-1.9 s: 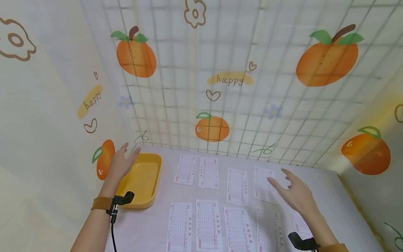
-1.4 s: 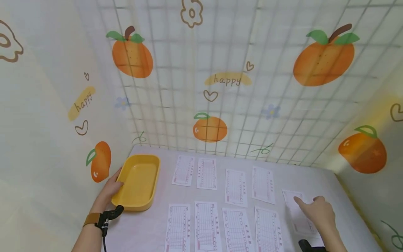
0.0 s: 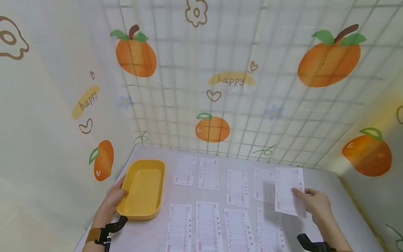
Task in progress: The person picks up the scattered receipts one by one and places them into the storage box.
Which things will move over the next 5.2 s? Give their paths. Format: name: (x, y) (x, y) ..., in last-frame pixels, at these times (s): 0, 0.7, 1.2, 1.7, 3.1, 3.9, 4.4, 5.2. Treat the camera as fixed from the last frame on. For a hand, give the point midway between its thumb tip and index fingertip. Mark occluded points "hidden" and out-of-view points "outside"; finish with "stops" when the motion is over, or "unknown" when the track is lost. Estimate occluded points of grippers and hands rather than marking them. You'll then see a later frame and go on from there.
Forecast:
white paper receipt: (290, 192) (180, 170) (142, 192) (139, 195) stops
white paper receipt: (264, 185) (264, 185) (264, 185) (264, 185) (264, 185) (264, 184) (253, 168) (179, 169)
right hand: (306, 187) (199, 168) (166, 184) (166, 180) (283, 184) (283, 185) (273, 171) (200, 167)

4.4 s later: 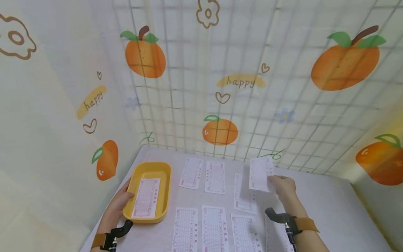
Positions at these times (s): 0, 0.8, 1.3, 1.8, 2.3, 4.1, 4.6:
white paper receipt: (261, 174) (184, 171) (157, 182) (150, 195) (144, 198) stops
white paper receipt: (273, 236) (273, 236) (273, 236) (273, 236) (273, 236) hidden (277, 210)
right hand: (282, 177) (207, 170) (181, 179) (173, 186) (192, 175) unknown

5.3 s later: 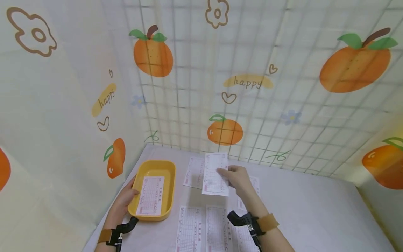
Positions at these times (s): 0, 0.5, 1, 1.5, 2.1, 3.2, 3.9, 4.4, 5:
white paper receipt: (215, 174) (164, 182) (158, 194) (151, 196) stops
white paper receipt: (254, 188) (254, 188) (254, 188) (254, 188) (254, 188) (254, 188) (250, 192) (237, 172) (180, 174)
right hand: (232, 170) (184, 176) (176, 184) (202, 165) (269, 184) (265, 186) (266, 185) (254, 165) (199, 167)

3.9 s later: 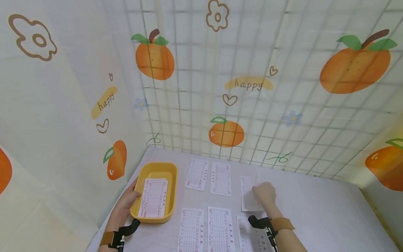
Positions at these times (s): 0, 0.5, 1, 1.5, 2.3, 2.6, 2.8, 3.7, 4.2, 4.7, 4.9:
white paper receipt: (251, 193) (238, 173) (181, 175) (158, 191) (151, 197) stops
white paper receipt: (251, 236) (251, 236) (251, 236) (251, 236) (251, 236) (251, 236) (251, 236) (251, 236) (254, 235) (249, 213) (247, 205)
right hand: (268, 187) (255, 167) (200, 169) (179, 180) (177, 180) (196, 172) (244, 177) (263, 228) (269, 228) unknown

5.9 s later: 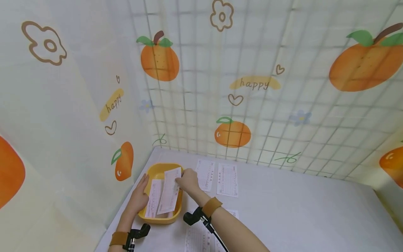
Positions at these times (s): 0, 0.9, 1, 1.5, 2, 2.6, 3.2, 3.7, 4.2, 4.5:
white paper receipt: (169, 191) (161, 197) stops
white paper receipt: (227, 180) (227, 180) (227, 180) (227, 180) (227, 180) (224, 178) (225, 170) (215, 174) (181, 162) (168, 185)
right hand: (192, 179) (200, 166) (210, 163) (241, 172) (239, 177) (238, 178) (239, 177) (236, 165) (204, 159) (192, 178)

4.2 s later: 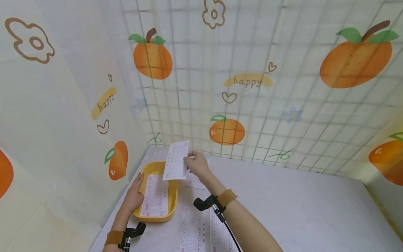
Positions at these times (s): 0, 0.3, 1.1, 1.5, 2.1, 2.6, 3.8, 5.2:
white paper receipt: (176, 160) (163, 183) (156, 194) (156, 194) (156, 194) (156, 194) (156, 194) hidden
white paper receipt: (221, 234) (221, 234) (221, 234) (221, 234) (221, 234) (221, 225) (186, 183) (157, 193)
right hand: (199, 157) (187, 175) (195, 171) (230, 184) (241, 208) (240, 212) (210, 172) (185, 171)

